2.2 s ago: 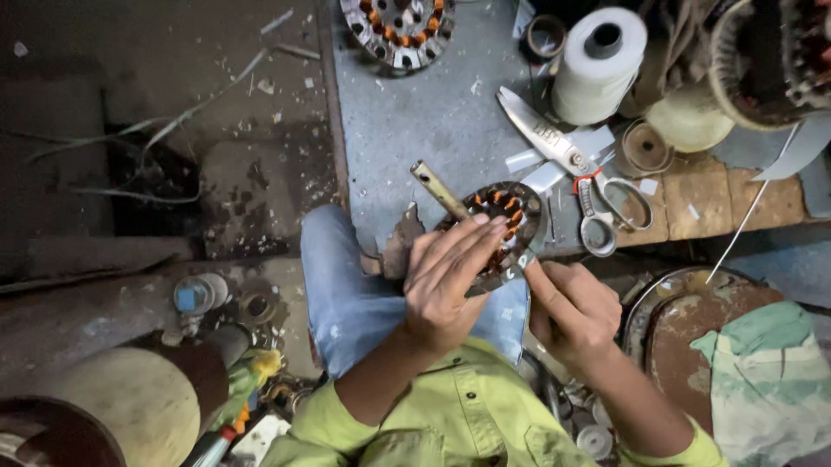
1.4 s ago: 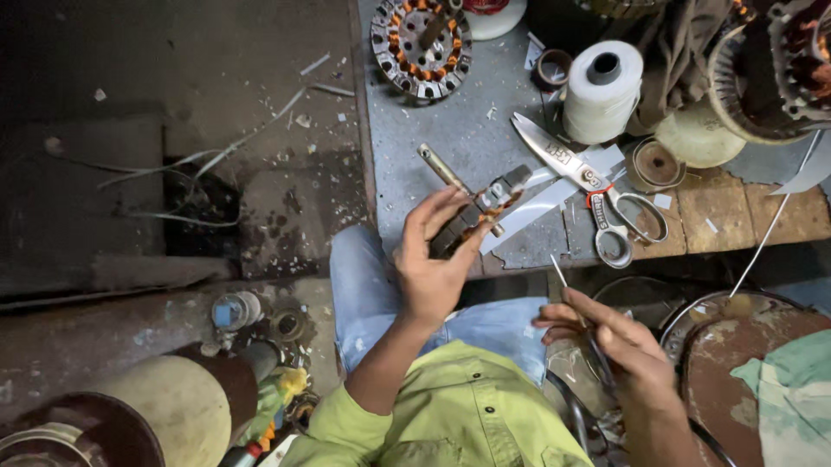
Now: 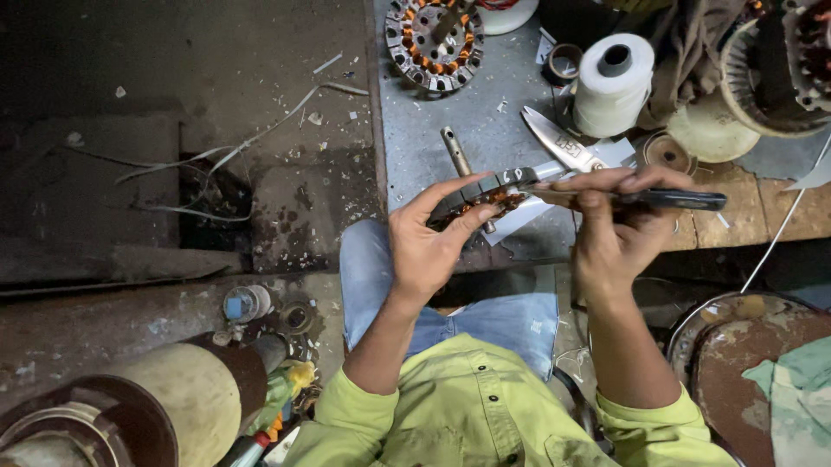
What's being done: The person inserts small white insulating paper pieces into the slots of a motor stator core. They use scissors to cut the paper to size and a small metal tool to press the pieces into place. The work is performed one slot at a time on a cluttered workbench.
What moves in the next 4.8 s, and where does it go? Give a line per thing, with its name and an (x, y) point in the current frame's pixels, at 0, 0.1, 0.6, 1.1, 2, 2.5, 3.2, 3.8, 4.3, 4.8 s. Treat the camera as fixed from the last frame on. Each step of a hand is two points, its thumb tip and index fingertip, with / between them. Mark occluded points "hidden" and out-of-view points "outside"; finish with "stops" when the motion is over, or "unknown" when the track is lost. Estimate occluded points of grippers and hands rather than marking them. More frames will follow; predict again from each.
round stator with copper coils and shaft: (482, 198) (482, 200) (482, 183) (483, 167) (483, 167) (483, 167) (483, 167) (483, 167) (489, 217) (495, 224)
large silver scissors: (593, 166) (593, 166) (593, 166) (594, 148) (702, 293) (522, 314) (584, 180) (602, 170) stops
black-handled screwdriver: (630, 196) (612, 195) (529, 257) (500, 119) stops
long white insulating paper strip: (532, 210) (532, 210) (532, 210) (532, 210) (550, 184) (535, 207) (545, 189) stops
small white paper piece: hidden hidden hidden hidden hidden hidden (497, 263) (602, 245) (538, 242) (523, 236)
left hand: (490, 209)/(482, 177) (492, 211)/(482, 178) (485, 189)/(474, 163) (490, 195)/(479, 186) (498, 236)/(495, 218) (473, 260)/(464, 231) (487, 272)/(493, 253) (520, 201)/(462, 140) (492, 239)/(485, 198) (502, 248)/(495, 207)
right hand: (591, 186)/(624, 186) (575, 183)/(612, 188) (514, 236)/(522, 226) (578, 134)/(581, 101) (639, 332)/(691, 295) (519, 382)/(518, 300) (586, 237)/(609, 177) (606, 245)/(613, 234) (540, 257)/(545, 247) (536, 246)/(533, 233)

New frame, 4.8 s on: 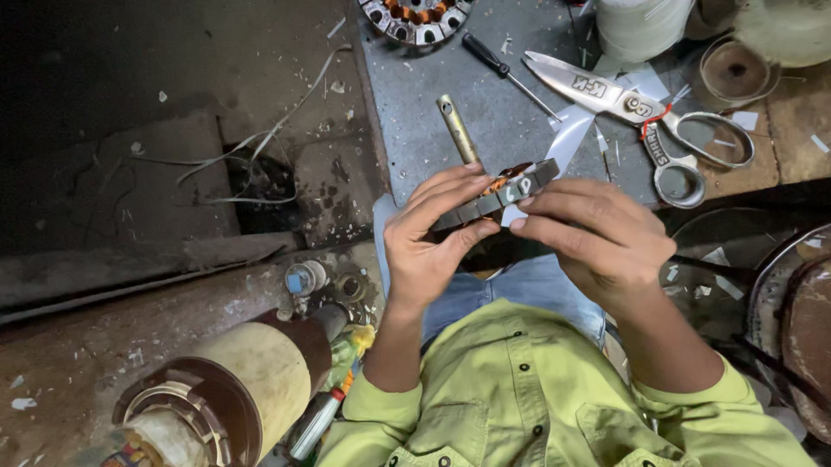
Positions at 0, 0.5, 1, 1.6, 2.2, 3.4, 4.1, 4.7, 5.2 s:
round stator with copper coils and shaft: (493, 198) (492, 200) (497, 199) (503, 224) (498, 231) (473, 187) (468, 185) (476, 191) (492, 203)
black-handled screwdriver: (508, 74) (508, 74) (508, 74) (508, 74) (508, 74) (596, 181) (573, 171) (551, 217) hidden
left hand: (497, 227)/(482, 184) (498, 216)/(487, 180) (499, 220)/(488, 177) (513, 259)/(499, 216) (510, 256)/(493, 214) (480, 202)/(460, 168) (471, 201)/(449, 169) (474, 208)/(446, 170) (482, 236)/(461, 195)
right hand: (532, 223)/(520, 212) (520, 219)/(506, 207) (524, 224)/(498, 204) (512, 234)/(519, 201) (524, 251)/(509, 198) (585, 195)/(553, 171) (573, 184)/(526, 176) (559, 232)/(519, 209) (554, 243)/(526, 226)

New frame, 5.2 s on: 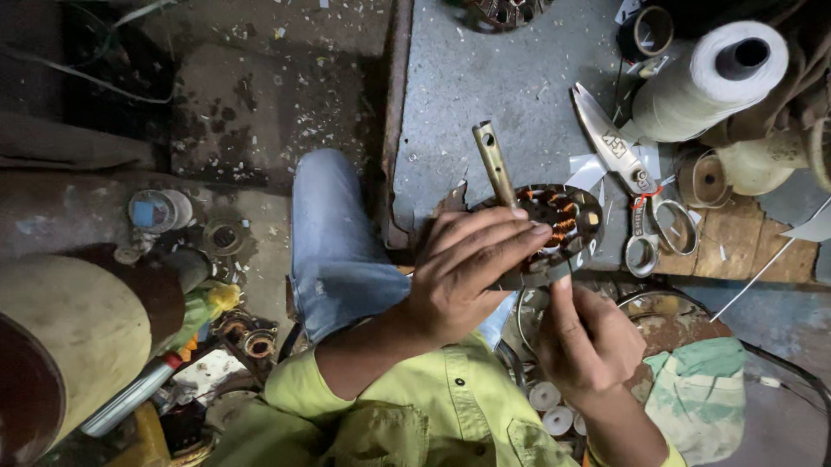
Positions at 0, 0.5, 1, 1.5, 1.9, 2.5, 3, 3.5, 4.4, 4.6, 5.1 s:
round stator with copper coils and shaft: (535, 236) (533, 234) (526, 235) (531, 235) (530, 232) (532, 253) (525, 250) (533, 238) (537, 230) (527, 224) (530, 231)
black-handled screwdriver: hidden hidden hidden hidden (552, 304) (599, 272) (578, 286) (601, 278) hidden hidden hidden
small white paper piece: hidden hidden hidden hidden hidden (543, 249) (527, 243) (544, 243) (549, 223) hidden hidden
left hand: (515, 268)/(538, 227) (513, 268)/(543, 228) (507, 268)/(539, 223) (513, 277)/(537, 224) (520, 272)/(539, 222) (547, 284)/(542, 233) (520, 291)/(529, 255) (543, 280)/(542, 232) (541, 254)/(544, 207) (537, 242)/(536, 201) (537, 264)/(538, 219)
right hand: (567, 292)/(562, 272) (576, 285)/(578, 262) (566, 295)/(574, 266) (568, 297)/(564, 270) (563, 297)/(570, 267) (542, 261)/(588, 220) (551, 271)/(567, 249) (629, 288)/(641, 255) (597, 276)/(571, 239) (599, 300)/(565, 246) (573, 277)/(571, 249)

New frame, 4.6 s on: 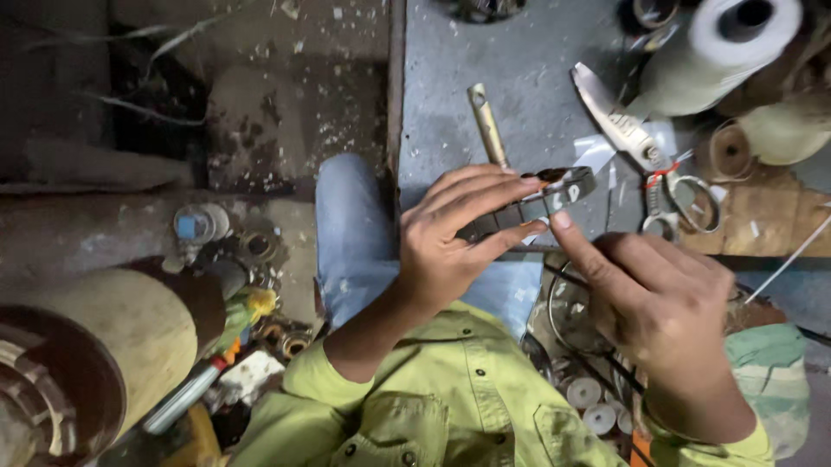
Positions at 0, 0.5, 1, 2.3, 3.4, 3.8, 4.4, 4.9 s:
round stator with copper coils and shaft: (525, 205) (533, 214) (536, 214) (528, 202) (537, 195) (535, 195) (534, 196) (515, 141)
black-handled screwdriver: hidden hidden hidden (580, 245) (682, 205) (636, 251) (654, 235) (764, 159)
left hand: (537, 222)/(531, 180) (540, 245)/(534, 198) (536, 260)/(542, 201) (543, 225)/(534, 169) (542, 239)/(552, 173) (550, 221)/(556, 177) (552, 219)/(561, 179) (539, 134)/(534, 95)
right hand: (609, 278)/(566, 224) (582, 258)/(575, 228) (583, 278)/(579, 237) (588, 266)/(586, 234) (636, 204)/(678, 206) (607, 222)/(650, 239) (639, 219)/(670, 224) (761, 201)/(805, 168)

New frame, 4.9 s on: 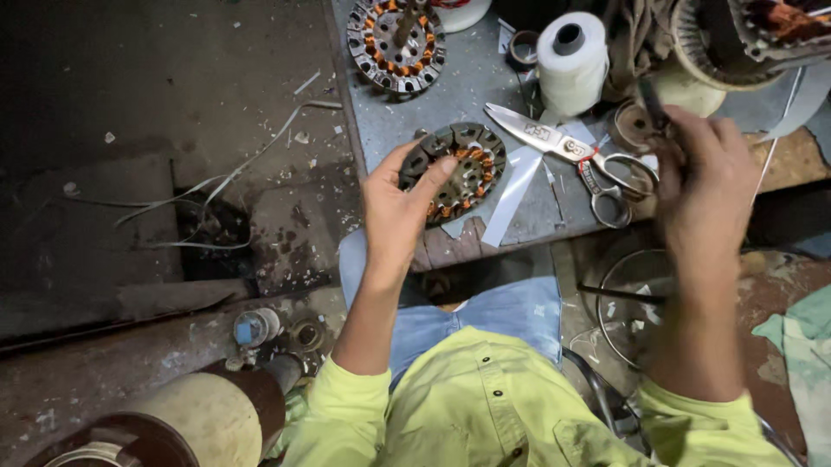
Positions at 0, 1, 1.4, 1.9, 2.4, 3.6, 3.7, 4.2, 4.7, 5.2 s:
large silver scissors: (573, 149) (651, 168) (610, 317) (522, 304) (527, 306) (578, 162) stops
black-handled screwdriver: (662, 123) (638, 147) stops
long white insulating paper strip: (515, 188) (534, 176) (550, 180) (530, 191) (530, 171) stops
small white paper piece: hidden hidden hidden hidden (474, 233) (504, 285) (500, 286) (511, 281) (518, 252) (518, 268)
left hand: (451, 160)/(442, 136) (498, 264)/(507, 246) (483, 235)/(479, 216) (477, 241)/(467, 216) (477, 244)/(466, 217) (479, 292)/(485, 282) (474, 295)/(478, 283) (480, 281)/(485, 273) (499, 264)/(497, 239) (510, 276)/(517, 259)
right hand: (659, 154)/(670, 118) (683, 225)/(692, 158) (582, 348)/(594, 307) (522, 360)/(516, 293) (519, 356)/(519, 296) (532, 282)/(528, 278) (532, 286)/(528, 280) (528, 286)/(546, 274) (542, 264)/(530, 252) (529, 278)/(529, 266)

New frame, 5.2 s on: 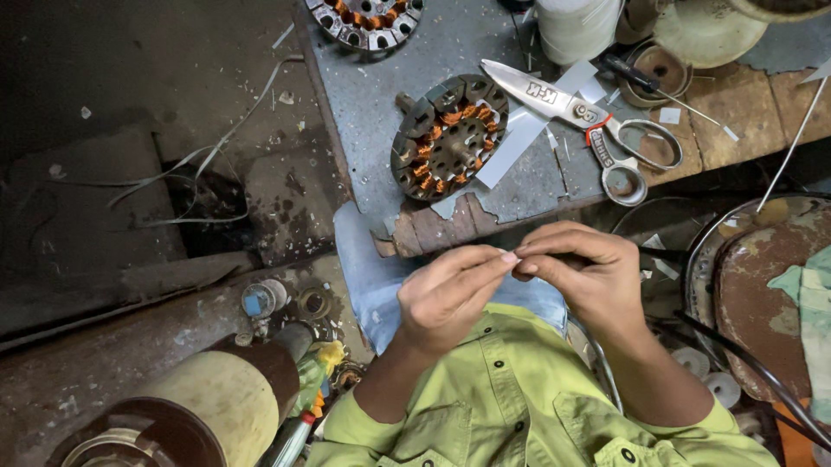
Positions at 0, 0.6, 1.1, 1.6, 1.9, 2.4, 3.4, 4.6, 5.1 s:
round stator with copper coils and shaft: (449, 136) (449, 136) (449, 136) (450, 195) (452, 204) (454, 210) (465, 228) (461, 208) (449, 194)
small white paper piece: (512, 257) (511, 261) (565, 200) (491, 201) (476, 213) (469, 217) hidden (465, 195) (469, 190)
left hand: (501, 268)/(506, 252) (499, 263)/(499, 250) (447, 192)/(365, 160) (446, 223)/(430, 179) (454, 231)/(436, 189) (463, 234)/(443, 196) (482, 268)/(454, 218) (462, 232)/(431, 195) (449, 222)/(419, 174)
right hand: (526, 264)/(526, 251) (512, 271)/(522, 245) (559, 204)/(553, 189) (509, 208)/(506, 199) (495, 214)/(482, 214) (493, 228)/(481, 207) (477, 244)/(480, 204) (471, 207)/(496, 209) (478, 198)/(494, 183)

